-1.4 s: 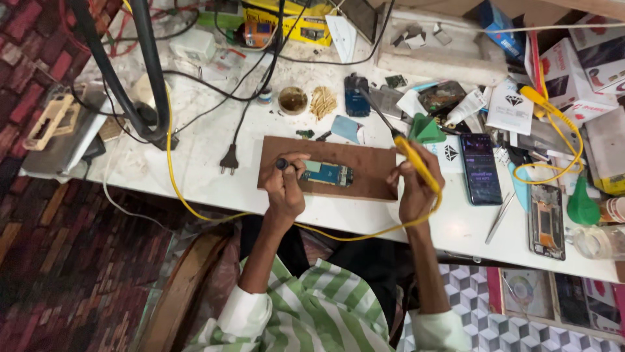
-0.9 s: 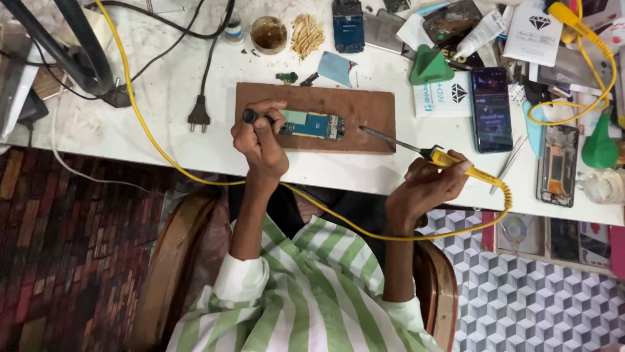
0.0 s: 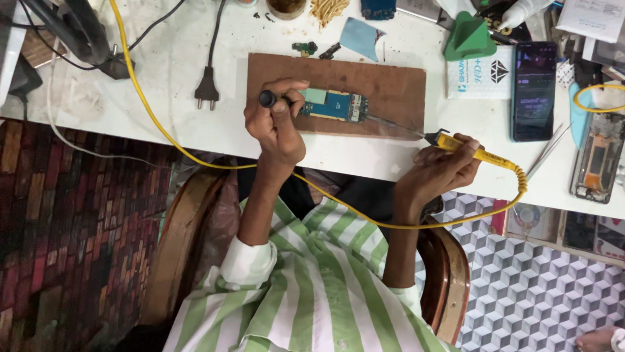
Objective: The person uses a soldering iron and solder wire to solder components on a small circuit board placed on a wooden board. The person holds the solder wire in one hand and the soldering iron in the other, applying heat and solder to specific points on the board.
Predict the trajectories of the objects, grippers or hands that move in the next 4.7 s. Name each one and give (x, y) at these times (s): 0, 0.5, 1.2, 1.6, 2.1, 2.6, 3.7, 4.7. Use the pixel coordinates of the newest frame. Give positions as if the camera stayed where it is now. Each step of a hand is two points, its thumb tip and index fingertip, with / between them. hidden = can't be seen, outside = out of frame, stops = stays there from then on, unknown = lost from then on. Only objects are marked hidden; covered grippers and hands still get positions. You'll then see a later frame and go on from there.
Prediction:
yellow soldering iron: (452, 145) (452, 143) (439, 144) (439, 114) (418, 99) (430, 88) (475, 145) (450, 151)
right hand: (479, 147)/(455, 140) (479, 146)/(455, 141) (458, 135)/(447, 137) (454, 110)/(449, 107) (411, 81)/(418, 89) (427, 67)/(437, 88) (512, 140)/(486, 148) (480, 150)/(457, 156)

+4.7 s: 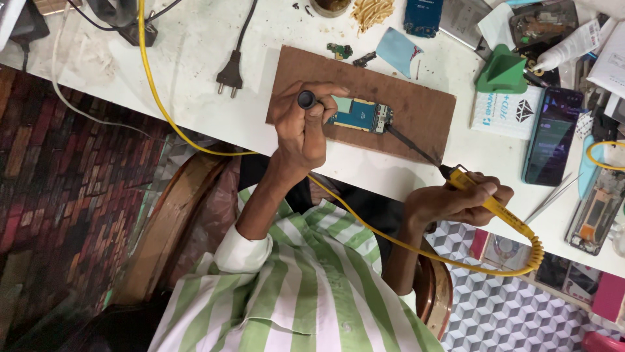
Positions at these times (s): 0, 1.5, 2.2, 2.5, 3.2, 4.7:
yellow soldering iron: (466, 183) (466, 137) (472, 114) (465, 144) (470, 127) (472, 112)
black-handled screwdriver: (308, 101) (305, 102) (306, 100) (307, 84) (298, 113) (347, 103)
small blue circuit board: (358, 114) (358, 114) (358, 114) (358, 114) (358, 114) (365, 102)
left hand: (319, 98)/(341, 89) (319, 101)/(340, 88) (317, 99)/(340, 89) (320, 85)/(340, 76) (292, 118)/(326, 101) (343, 106)/(359, 104)
right hand: (499, 188)/(471, 188) (459, 115)/(453, 129) (472, 92)/(468, 109) (467, 123)/(461, 142) (462, 114)/(465, 119) (462, 86)/(457, 115)

